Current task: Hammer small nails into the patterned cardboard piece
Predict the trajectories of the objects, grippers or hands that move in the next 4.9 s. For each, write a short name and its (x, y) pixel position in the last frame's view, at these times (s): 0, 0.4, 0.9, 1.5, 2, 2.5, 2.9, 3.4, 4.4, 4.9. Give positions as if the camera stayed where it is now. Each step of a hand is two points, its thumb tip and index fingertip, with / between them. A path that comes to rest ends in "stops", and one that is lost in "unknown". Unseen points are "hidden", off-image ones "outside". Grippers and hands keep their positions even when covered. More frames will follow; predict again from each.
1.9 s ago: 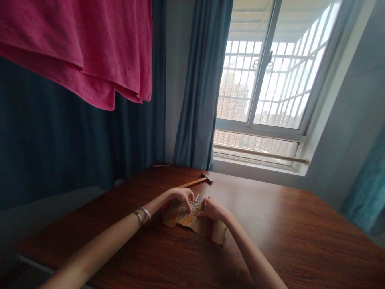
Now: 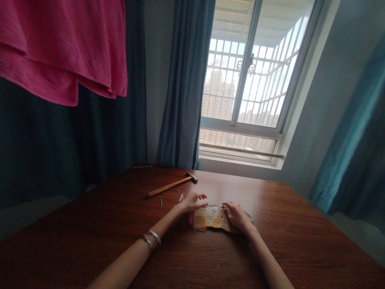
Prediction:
small silver nail: (187, 199) (187, 199) (187, 199) (187, 199) (187, 199) (185, 203) (185, 202) (200, 199) (209, 203) (210, 202)
left hand: (207, 205)/(207, 200) (212, 227)/(213, 204) (212, 223)/(212, 204) (200, 198)/(202, 200) (184, 190)/(185, 190) (187, 202)/(185, 200) (184, 201)/(184, 199) (200, 197)/(200, 197) (212, 200)/(210, 201) (211, 202)/(211, 203)
right hand: (226, 209)/(222, 205) (223, 207)/(220, 203) (224, 207)/(222, 209) (225, 209)/(223, 210) (225, 209)/(224, 208) (229, 206)/(225, 203) (231, 206)/(227, 202) (230, 207)/(226, 203) (229, 208)/(226, 204) (225, 198)/(222, 192)

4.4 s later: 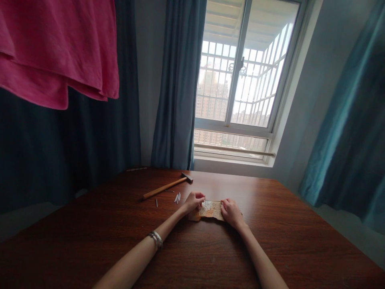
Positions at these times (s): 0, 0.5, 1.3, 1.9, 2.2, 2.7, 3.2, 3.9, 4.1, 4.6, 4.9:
wooden-handled hammer: (168, 185) (168, 185) (168, 185) (171, 185) (171, 185) (174, 183) (200, 164) (229, 191) (227, 197) (224, 204) (221, 206)
right hand: (223, 206)/(220, 202) (219, 196)/(217, 190) (137, 197)/(141, 196) (148, 193)/(155, 193) (149, 192)/(155, 193) (160, 187)/(162, 184) (200, 174)/(204, 164) (230, 204)/(228, 198) (229, 205)/(226, 204) (224, 213)/(221, 210) (223, 216)/(221, 214)

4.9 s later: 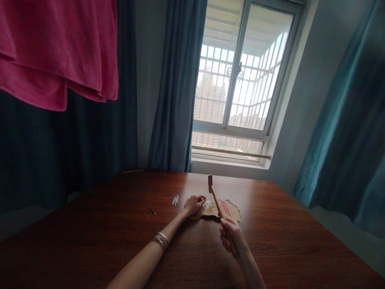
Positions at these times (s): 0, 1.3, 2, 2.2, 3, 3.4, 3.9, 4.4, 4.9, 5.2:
wooden-handled hammer: (220, 209) (220, 216) (217, 217) stops
right hand: (221, 219)/(219, 217) (220, 225)/(222, 236) (218, 225)/(219, 230) (218, 225)/(220, 231) (218, 225)/(220, 231) (218, 224)/(219, 228) (218, 224)/(221, 230) (218, 224)/(219, 228) stops

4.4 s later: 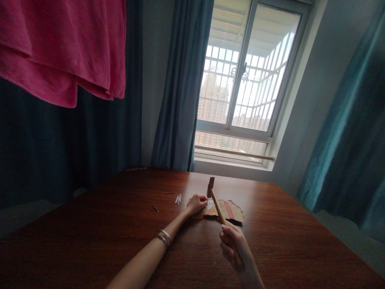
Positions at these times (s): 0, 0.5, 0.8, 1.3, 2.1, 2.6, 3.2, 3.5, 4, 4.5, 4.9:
wooden-handled hammer: (221, 216) (221, 215) (221, 214) (220, 215) (221, 212) (220, 215) (245, 214) (254, 221) stops
right hand: (222, 224)/(223, 228) (222, 223)/(223, 227) (222, 223)/(223, 226) (221, 223)/(221, 224) (222, 221)/(222, 221) (222, 222)/(223, 225) (243, 224)/(243, 224) (254, 231)/(252, 230) (254, 233)/(251, 225) (254, 233)/(252, 229) (254, 235)/(254, 233)

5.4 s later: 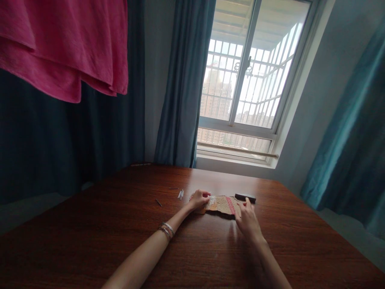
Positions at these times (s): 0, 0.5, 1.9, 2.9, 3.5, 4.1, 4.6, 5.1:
small dark nail: (159, 202) (159, 202) hidden (209, 195) (217, 192) (213, 194) (212, 196) (213, 197)
right hand: (238, 210)/(237, 204) (221, 201)/(226, 197) (221, 202)/(227, 198) (211, 198)/(208, 198) (217, 192)/(215, 193) (214, 194)/(212, 193) (213, 197)/(211, 196) (214, 198)/(211, 198)

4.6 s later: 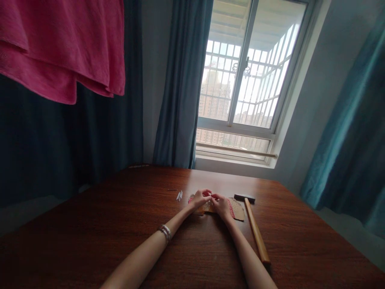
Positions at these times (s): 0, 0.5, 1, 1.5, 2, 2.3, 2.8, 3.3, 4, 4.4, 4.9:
wooden-handled hammer: (253, 223) (253, 223) (253, 223) (254, 221) (248, 215) (234, 212) (230, 212) stops
right hand: (212, 198)/(210, 197) (213, 199)/(210, 199) (246, 208)/(245, 206) (257, 231)/(260, 239) (251, 225)/(249, 224) (240, 224)/(237, 215) (233, 222)/(231, 213) stops

